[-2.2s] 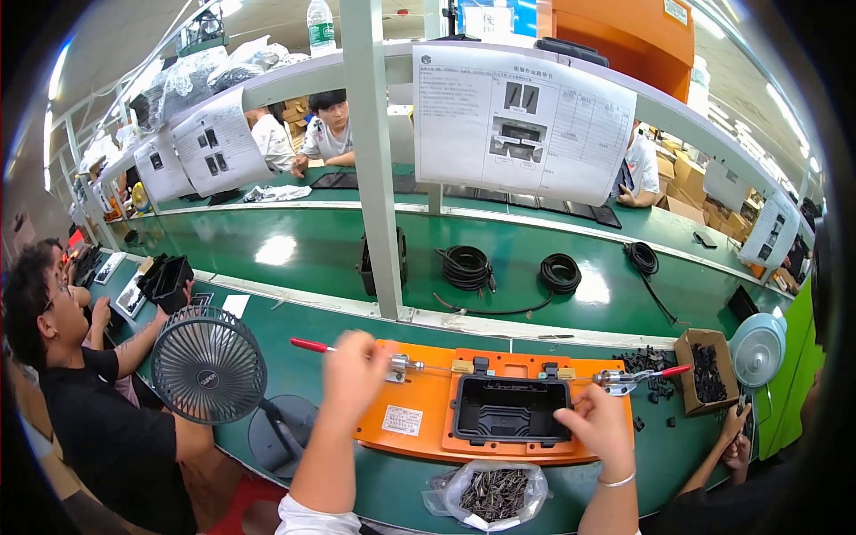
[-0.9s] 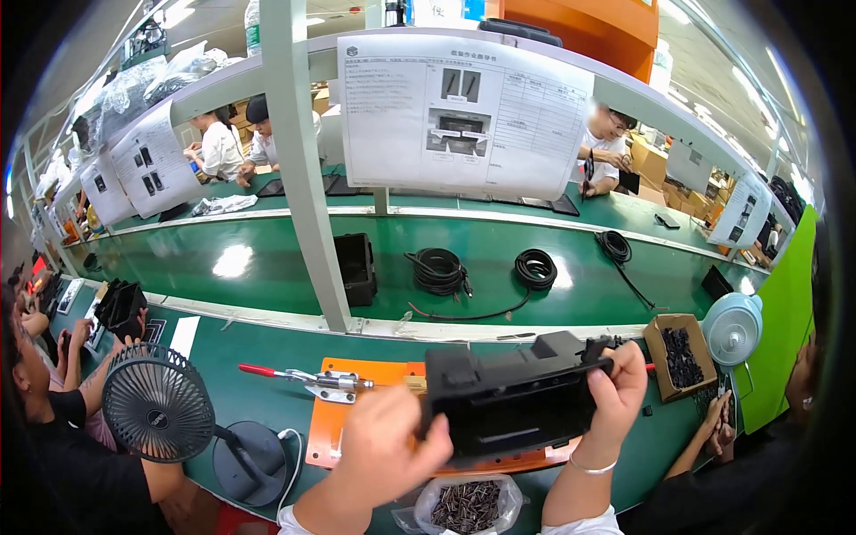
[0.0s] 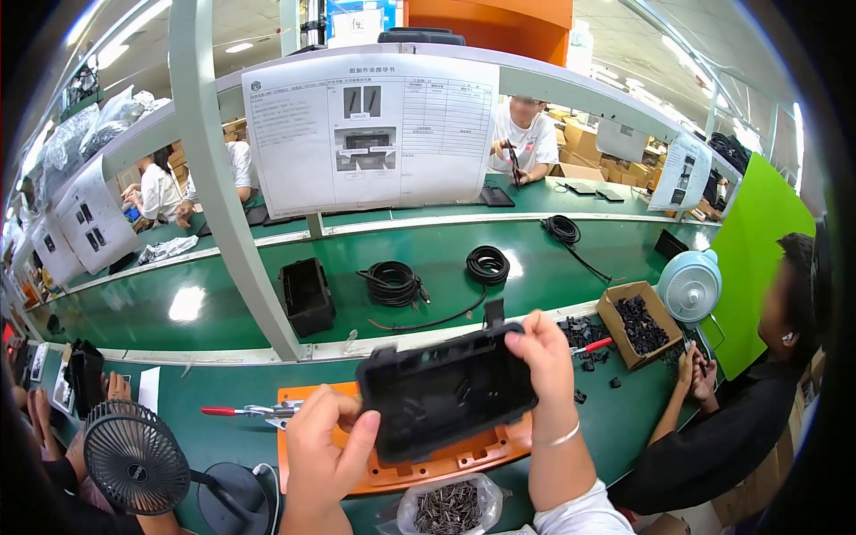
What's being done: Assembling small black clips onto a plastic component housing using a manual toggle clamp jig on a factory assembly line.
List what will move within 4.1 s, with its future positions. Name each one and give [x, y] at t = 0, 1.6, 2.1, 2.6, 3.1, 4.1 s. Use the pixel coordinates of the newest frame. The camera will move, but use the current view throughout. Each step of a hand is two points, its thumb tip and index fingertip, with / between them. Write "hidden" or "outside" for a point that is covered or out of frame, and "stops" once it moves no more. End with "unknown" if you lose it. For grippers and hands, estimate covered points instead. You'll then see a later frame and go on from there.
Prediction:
black plastic housing: [448, 392] [491, 269] stops
black plastic housing: [308, 296] [360, 283] [414, 383] [436, 407] [442, 424] [443, 424]
left hand: [376, 416]/[352, 424] [387, 438]/[321, 371] [430, 445]/[358, 371] [409, 474]/[375, 405] [418, 481]/[393, 431] [420, 481]/[402, 427]
right hand: [505, 336]/[527, 338] [346, 316]/[357, 303] [449, 445]/[445, 395] [471, 441]/[464, 433] [457, 463]/[459, 451] [641, 463]/[682, 428]

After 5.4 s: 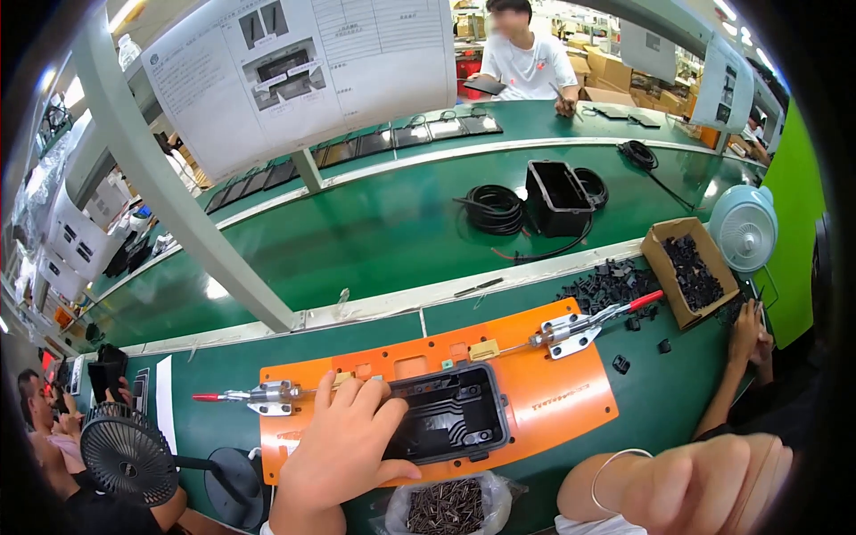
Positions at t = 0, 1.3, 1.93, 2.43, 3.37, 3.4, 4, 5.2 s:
pile of small black clips: [610, 288] [610, 288] [610, 288] [610, 288] [619, 285] [623, 286] [643, 337] [639, 338]
left hand: [416, 474]/[399, 413] [415, 463]/[409, 421] [417, 454]/[406, 425] [414, 458]/[408, 425] [419, 458]/[407, 428] [420, 459]/[409, 429] [418, 457]/[406, 425] [439, 513]/[434, 456]

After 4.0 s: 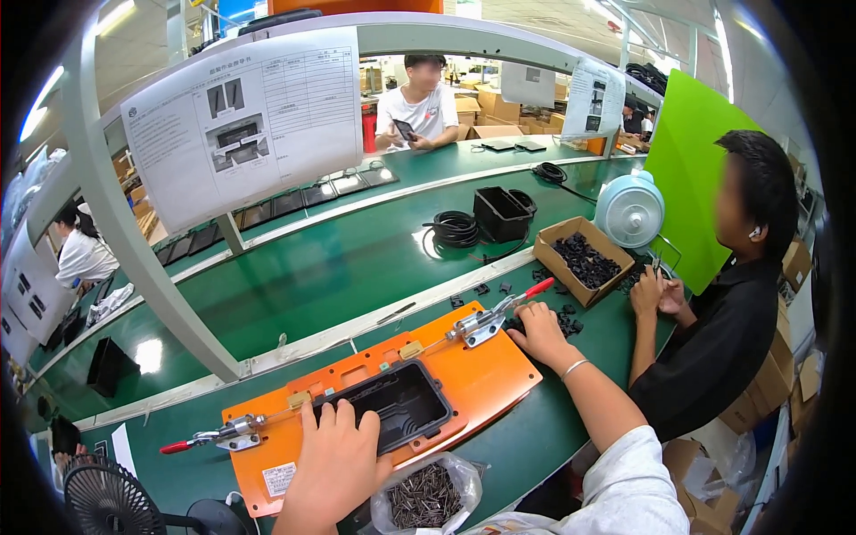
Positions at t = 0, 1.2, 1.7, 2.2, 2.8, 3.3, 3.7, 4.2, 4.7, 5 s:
small black clip: hidden hidden hidden hidden [354, 418] [313, 405] [293, 391] [302, 387] [318, 379] [319, 379]
small black clip: hidden hidden hidden [376, 448] [427, 366] [410, 335] [408, 351] [404, 351] [395, 351] [395, 350]
left hand: [382, 457]/[364, 429] [418, 494]/[395, 441] [432, 486]/[414, 443] [405, 468]/[393, 406] [365, 426]/[359, 395] [321, 407]/[315, 384] [300, 397]/[294, 381] [306, 391]/[304, 377] [317, 378]/[314, 372] [321, 381]/[313, 380]
right hand: [511, 333]/[516, 316] [526, 326]/[529, 324] [535, 313]/[541, 307] [399, 467]/[374, 453] [421, 376]/[425, 349] [408, 348]/[399, 328] [404, 359]/[403, 350] [402, 361]/[401, 350] [399, 358]/[409, 341] [398, 356]/[409, 339]

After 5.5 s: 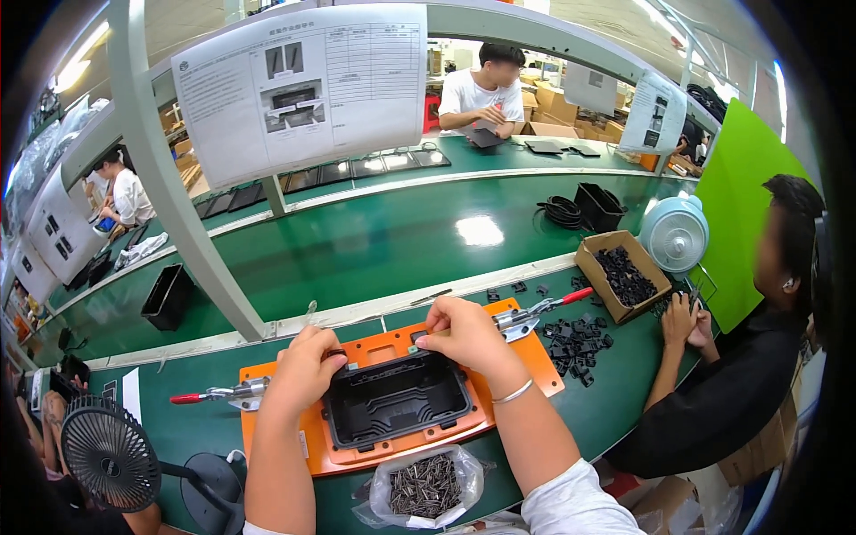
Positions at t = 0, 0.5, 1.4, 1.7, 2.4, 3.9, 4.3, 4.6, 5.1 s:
left hand: [342, 360]/[334, 358] [342, 362]/[338, 350] [349, 359]/[365, 334] [345, 360]/[363, 334] [340, 377]/[333, 352] [312, 368]/[311, 366] [315, 369]/[314, 366] [315, 370]/[315, 367] [315, 377]/[315, 372]
right hand: [422, 343]/[436, 327] [420, 342]/[435, 327] [427, 342]/[439, 321] [406, 499]/[409, 491] [397, 498]/[401, 493] [438, 340]/[439, 335] [447, 339]/[445, 334] [446, 341]/[443, 331] [440, 348]/[443, 326]

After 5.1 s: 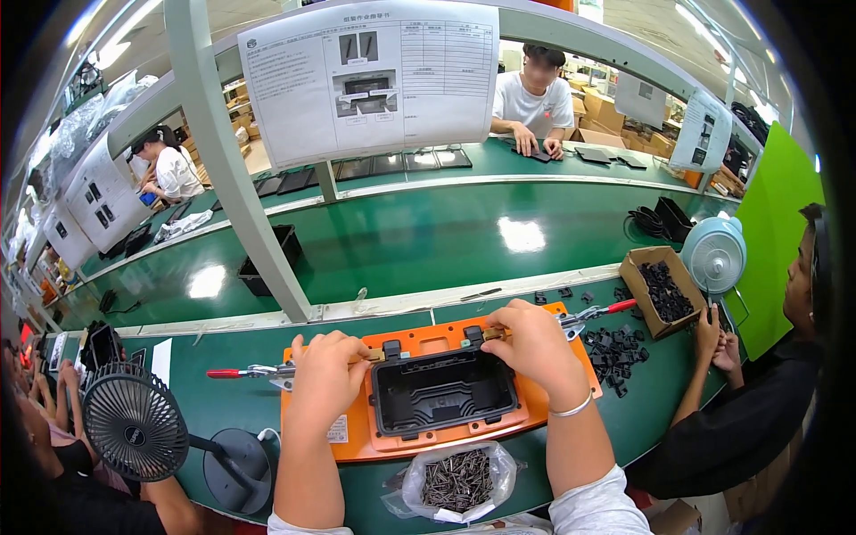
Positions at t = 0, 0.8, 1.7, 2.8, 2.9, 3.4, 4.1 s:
red toggle clamp lever: [223, 373] [223, 373] [223, 373] [311, 360] [312, 359] [317, 357] hidden
red toggle clamp lever: [622, 305] [622, 305] [622, 305] [622, 305] [622, 305] [624, 284] [618, 285]
left hand: [362, 364]/[362, 358] [365, 367]/[361, 365] [223, 374]/[232, 368] [361, 350]/[340, 352] stops
right hand: [488, 345]/[493, 325] [434, 368]/[441, 335] [402, 374]/[418, 341] [449, 353]/[457, 308] [483, 335]/[498, 291] [633, 251]/[637, 255] [630, 239]/[627, 262]

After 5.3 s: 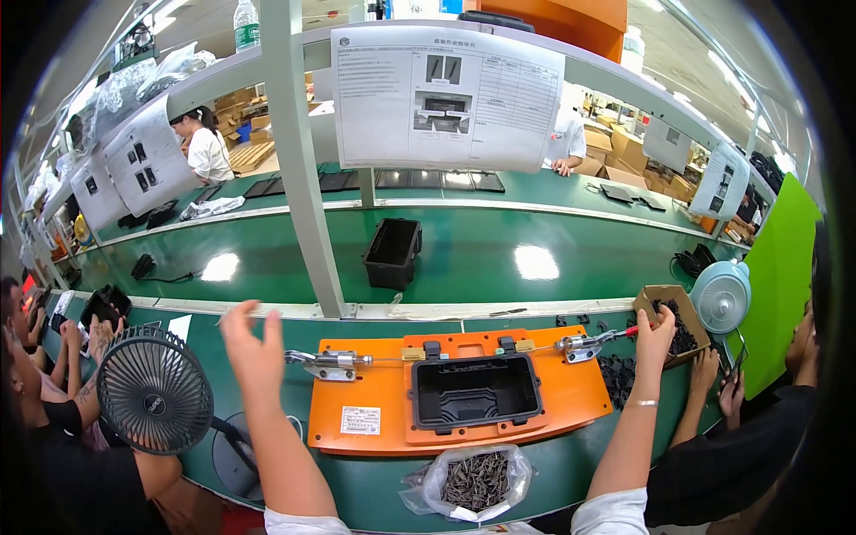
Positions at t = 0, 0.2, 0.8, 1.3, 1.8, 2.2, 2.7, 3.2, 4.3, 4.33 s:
black plastic housing: [475, 391] [475, 391] [478, 378] [480, 391] [490, 391] [491, 379] [495, 393] [488, 391] [557, 263] [559, 259]
small black clip: [432, 349] [432, 349] [423, 316] [432, 337] [432, 321] [426, 320] hidden hidden hidden hidden
small black clip: [507, 344] [507, 344] [530, 306] [545, 328] [554, 328] [540, 321] hidden hidden hidden hidden
left hand: [271, 318]/[256, 311] [417, 390]/[380, 383] [422, 395]/[381, 399] [420, 415]/[378, 417] [422, 389]/[391, 386] [409, 371]/[389, 340] [395, 373]/[388, 344] [398, 377]/[387, 348] [370, 374]/[381, 372] [371, 374]/[381, 373]
right hand: [638, 311]/[649, 309] [540, 383]/[559, 381] [539, 376]/[554, 378] [536, 400]/[536, 386] [556, 409]/[573, 413] [546, 401]/[574, 405] [526, 467]/[564, 482] [522, 472]/[555, 474] [532, 257]/[543, 238] [516, 263]/[523, 234]

